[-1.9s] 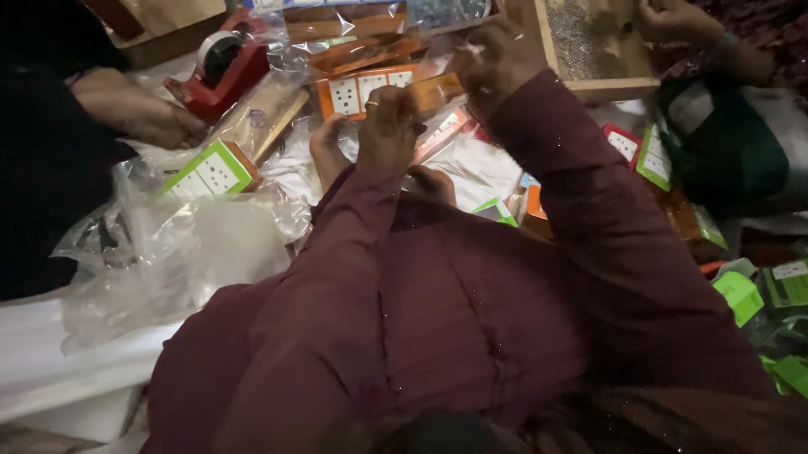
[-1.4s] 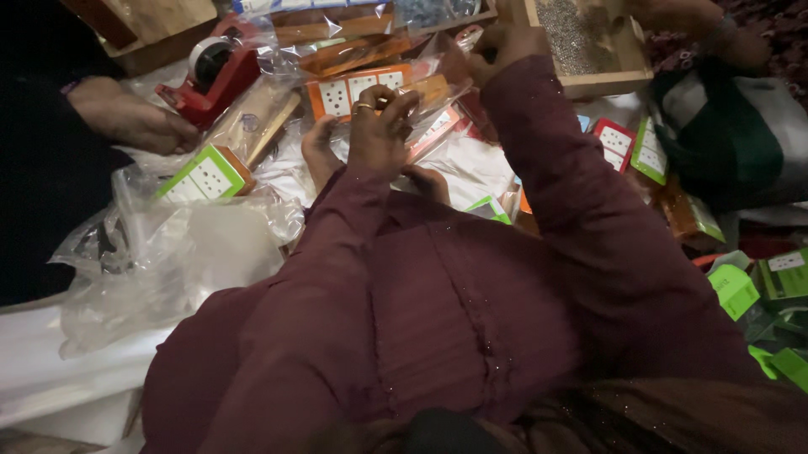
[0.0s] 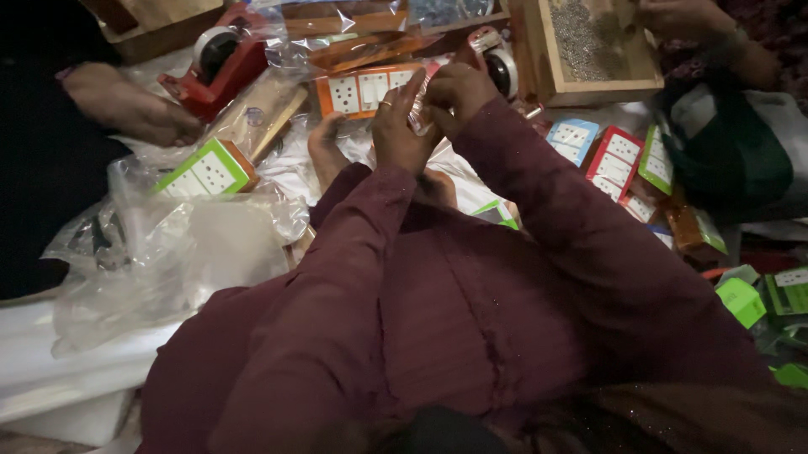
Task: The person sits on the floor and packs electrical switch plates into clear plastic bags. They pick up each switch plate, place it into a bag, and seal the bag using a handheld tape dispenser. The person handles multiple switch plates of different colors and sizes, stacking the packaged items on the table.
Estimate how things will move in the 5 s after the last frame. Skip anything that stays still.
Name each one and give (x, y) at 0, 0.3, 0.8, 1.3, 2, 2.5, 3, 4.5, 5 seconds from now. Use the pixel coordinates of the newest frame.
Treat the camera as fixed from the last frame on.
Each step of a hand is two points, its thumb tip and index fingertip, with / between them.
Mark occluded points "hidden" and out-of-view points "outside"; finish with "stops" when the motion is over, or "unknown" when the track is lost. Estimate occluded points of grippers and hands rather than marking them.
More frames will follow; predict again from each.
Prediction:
green-faced wooden switch box in clear plastic bag: (422, 111) (418, 109) (409, 102) (403, 117) (402, 124) (402, 125) (402, 125) (425, 100) (423, 101)
left hand: (441, 118)/(420, 69) (439, 111)/(410, 63) (417, 126)/(381, 53) (407, 145)/(368, 55) (407, 113)/(388, 61) (405, 111)/(358, 64) (405, 111)/(351, 51) (437, 114)/(434, 82) (436, 112)/(432, 82)
right hand: (431, 113)/(432, 105) (440, 118)/(422, 113) (437, 129)/(409, 108) (429, 121)/(404, 107) (415, 109)/(404, 71) (411, 103)/(409, 97) (417, 118)/(407, 99) (540, 115)/(538, 107) (525, 147)/(534, 144)

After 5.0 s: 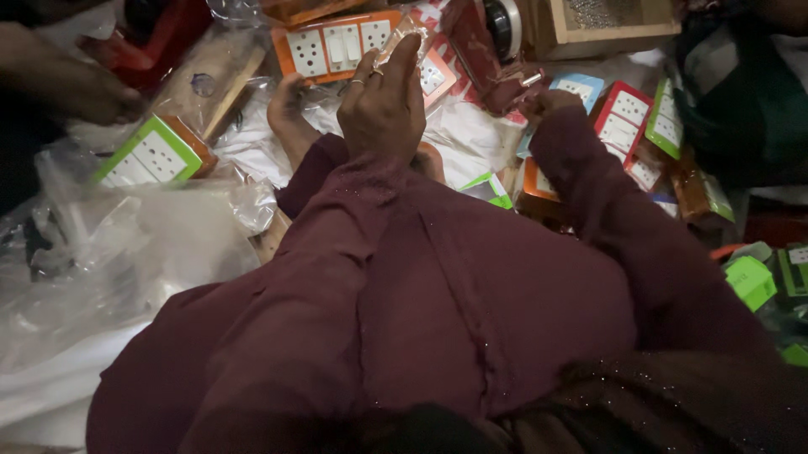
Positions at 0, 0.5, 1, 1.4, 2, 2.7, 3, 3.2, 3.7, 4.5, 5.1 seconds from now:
green-faced wooden switch box in clear plastic bag: (399, 58) (399, 60) (405, 76) (404, 71) (396, 53) (420, 98) (425, 112) (408, 65) (416, 40) (426, 51) (423, 43)
left hand: (415, 71)/(408, 34) (413, 76)/(407, 38) (417, 77)/(404, 31) (420, 73)/(404, 30) (401, 61)/(370, 10) (378, 56)/(324, 65) (411, 85)/(339, 89) (443, 61)/(328, 9) (453, 67)/outside (445, 68)/outside (441, 60)/outside
right hand: (519, 105)/(528, 101) (517, 119)/(521, 112) (445, 62)/(445, 71) (422, 61)/(424, 67) (396, 38)/(388, 57) (427, 72)/(415, 76) (444, 103)/(431, 75) (447, 103)/(450, 21) (454, 78)/(452, 44) (542, 80)/(540, 73) (528, 118)/(520, 110)

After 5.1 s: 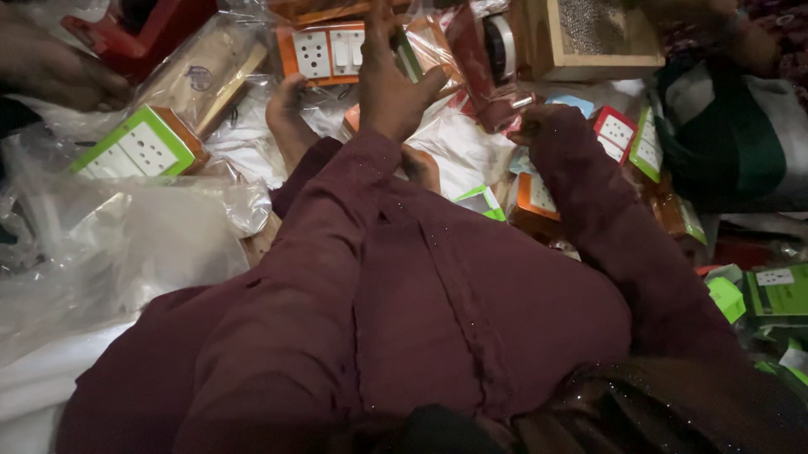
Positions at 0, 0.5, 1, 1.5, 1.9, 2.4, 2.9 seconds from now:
green-faced wooden switch box in clear plastic bag: (424, 55) (406, 52) (408, 61) (418, 66) (429, 91) (416, 90) (422, 81)
left hand: (440, 74)/(388, 6) (417, 60)/outside (427, 51)/(391, 1) (429, 64)/(394, 8) (431, 56)/(410, 12) (411, 39)/outside (446, 84)/(432, 31)
right hand: (519, 135)/(512, 127) (467, 112)/(457, 102) (430, 86)/(445, 37) (423, 98)/(459, 25) (448, 53)/(440, 39) (423, 76)/(418, 46) (443, 57)/(445, 54)

